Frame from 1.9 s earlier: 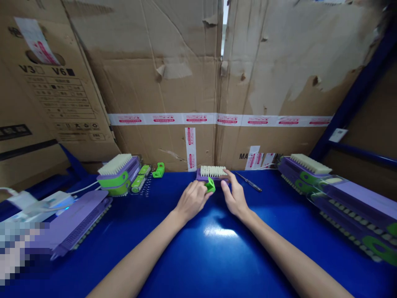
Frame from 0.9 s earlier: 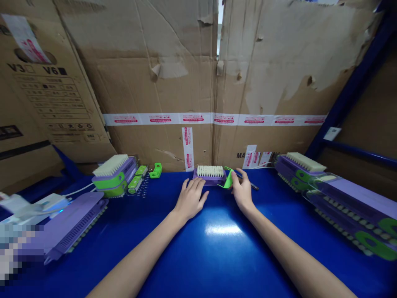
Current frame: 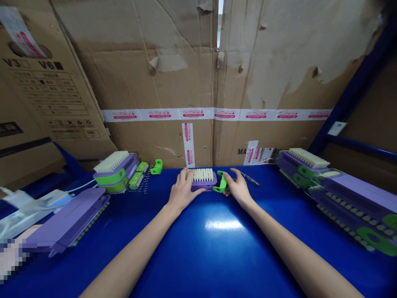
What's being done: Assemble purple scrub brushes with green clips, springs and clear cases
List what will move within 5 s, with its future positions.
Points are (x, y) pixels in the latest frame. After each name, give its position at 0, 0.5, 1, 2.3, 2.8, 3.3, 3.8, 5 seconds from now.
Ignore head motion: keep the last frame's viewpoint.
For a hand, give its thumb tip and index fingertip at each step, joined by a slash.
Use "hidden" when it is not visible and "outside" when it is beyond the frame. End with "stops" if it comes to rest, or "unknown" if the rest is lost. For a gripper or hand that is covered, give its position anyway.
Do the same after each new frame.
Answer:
left hand: (203, 189)/(195, 171) (204, 189)/(196, 171) (204, 189)/(198, 172) (216, 190)/(211, 166) (213, 190)/(212, 165) (211, 188)/(213, 167) (210, 188)/(212, 169) (216, 191)/(212, 166)

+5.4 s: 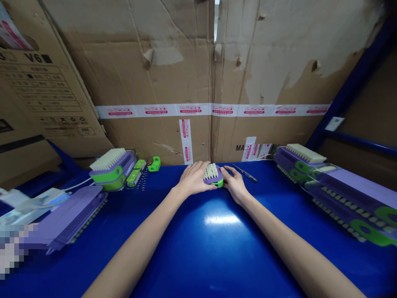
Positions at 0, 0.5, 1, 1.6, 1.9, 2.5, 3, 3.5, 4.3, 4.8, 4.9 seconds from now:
purple scrub brush: (208, 174) (207, 173) (208, 173) (206, 176) (206, 177) (204, 175) (204, 175) (202, 174) (197, 168) (200, 177) (199, 177)
green U-shaped end clip: (220, 181) (219, 178) (219, 178) (217, 179) (218, 179) (214, 178) (213, 171) (210, 165) (222, 170) (216, 175) (216, 177)
left hand: (216, 188)/(210, 164) (218, 185)/(207, 164) (218, 184)/(209, 164) (217, 186)/(206, 169) (218, 185)/(206, 168) (214, 182)/(209, 164) (203, 180)/(207, 166) (206, 181)/(204, 162) (198, 176)/(198, 157) (204, 188)/(207, 167) (205, 188)/(207, 167)
right hand: (221, 167)/(223, 166) (220, 168)/(221, 164) (221, 167)/(220, 165) (219, 169)/(218, 165) (219, 171)/(219, 165) (216, 171)/(218, 165) (208, 185)/(213, 165) (208, 184)/(205, 165) (218, 179)/(226, 153) (211, 185)/(221, 155) (211, 186)/(219, 157)

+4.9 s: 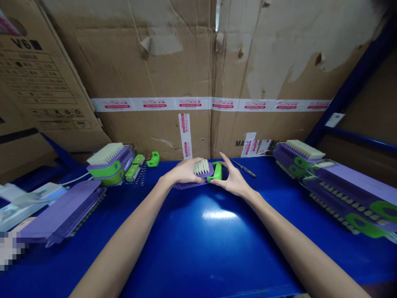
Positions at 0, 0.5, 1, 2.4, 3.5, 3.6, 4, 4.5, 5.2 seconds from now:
green U-shaped end clip: (216, 172) (216, 176) (216, 174) (217, 177) (211, 182) (211, 178) (210, 162) (211, 162) (213, 170)
left hand: (205, 183)/(207, 162) (207, 184)/(209, 164) (206, 183)/(209, 164) (206, 186)/(211, 167) (200, 184)/(198, 162) (201, 182)/(200, 163) (197, 180)/(192, 162) (197, 180)/(191, 159) (200, 180)/(191, 164)
right hand: (211, 181)/(219, 152) (210, 180)/(218, 154) (210, 181)/(214, 155) (214, 182)/(211, 161) (212, 185)/(216, 157) (214, 183)/(215, 156) (217, 179)/(209, 159) (213, 182)/(211, 158) (212, 181)/(220, 155)

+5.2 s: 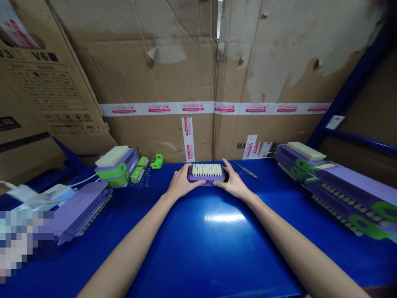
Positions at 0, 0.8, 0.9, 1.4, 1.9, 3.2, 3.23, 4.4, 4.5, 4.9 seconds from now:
purple scrub brush: (207, 174) (204, 163) stops
left hand: (203, 181)/(193, 165) (199, 175)/(192, 171) (196, 173)/(190, 171) (167, 166)/(163, 162) (157, 169)/(154, 166) (196, 176)/(197, 174) (198, 178)/(199, 176) (204, 184)/(204, 174) (205, 183)/(204, 174) (182, 167)/(180, 168)
right hand: (214, 183)/(222, 157) (229, 172)/(228, 159) (230, 168)/(229, 160) (228, 167)/(226, 163) (228, 168)/(226, 163) (223, 173)/(220, 171) (222, 174)/(219, 173) (215, 185)/(212, 171) (214, 185)/(212, 170) (215, 181)/(214, 168)

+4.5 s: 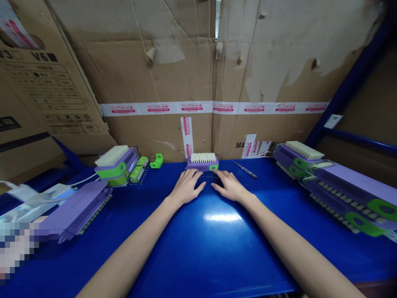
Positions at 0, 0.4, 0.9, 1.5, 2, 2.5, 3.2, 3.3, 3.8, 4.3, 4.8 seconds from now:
small flat green clip: (137, 172) (137, 172) hidden hidden hidden hidden hidden hidden hidden (205, 182) (201, 182)
left hand: (204, 183)/(203, 174) (181, 166)/(179, 168) (148, 172)/(145, 167) (143, 171)/(143, 167) (143, 172)/(143, 169) (143, 170)/(144, 167) (144, 171)/(142, 167) (143, 170)/(143, 166) (178, 169)/(179, 168) (203, 180)/(199, 183) (204, 184)/(196, 182)
right hand: (213, 184)/(211, 169) (214, 180)/(213, 167) (214, 180)/(213, 167) (214, 180)/(213, 167) (214, 180)/(212, 167) (214, 180)/(213, 167) (214, 180)/(213, 167) (214, 180)/(213, 167) (216, 181)/(212, 169) (220, 180)/(214, 169) (217, 176)/(211, 169)

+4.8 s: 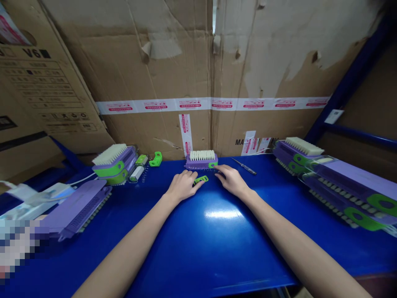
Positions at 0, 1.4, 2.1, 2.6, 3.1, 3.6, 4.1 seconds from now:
small flat green clip: (200, 180) (206, 177) (205, 179) (205, 179) (205, 179) (201, 177) (207, 168)
metal coil spring: (206, 171) (229, 161) (232, 164) stops
left hand: (203, 182)/(195, 179) (212, 182)/(207, 176) (210, 179)/(214, 177) (212, 177)/(211, 177) (205, 175)/(203, 170) (203, 180)/(210, 174) (215, 175)/(214, 173)

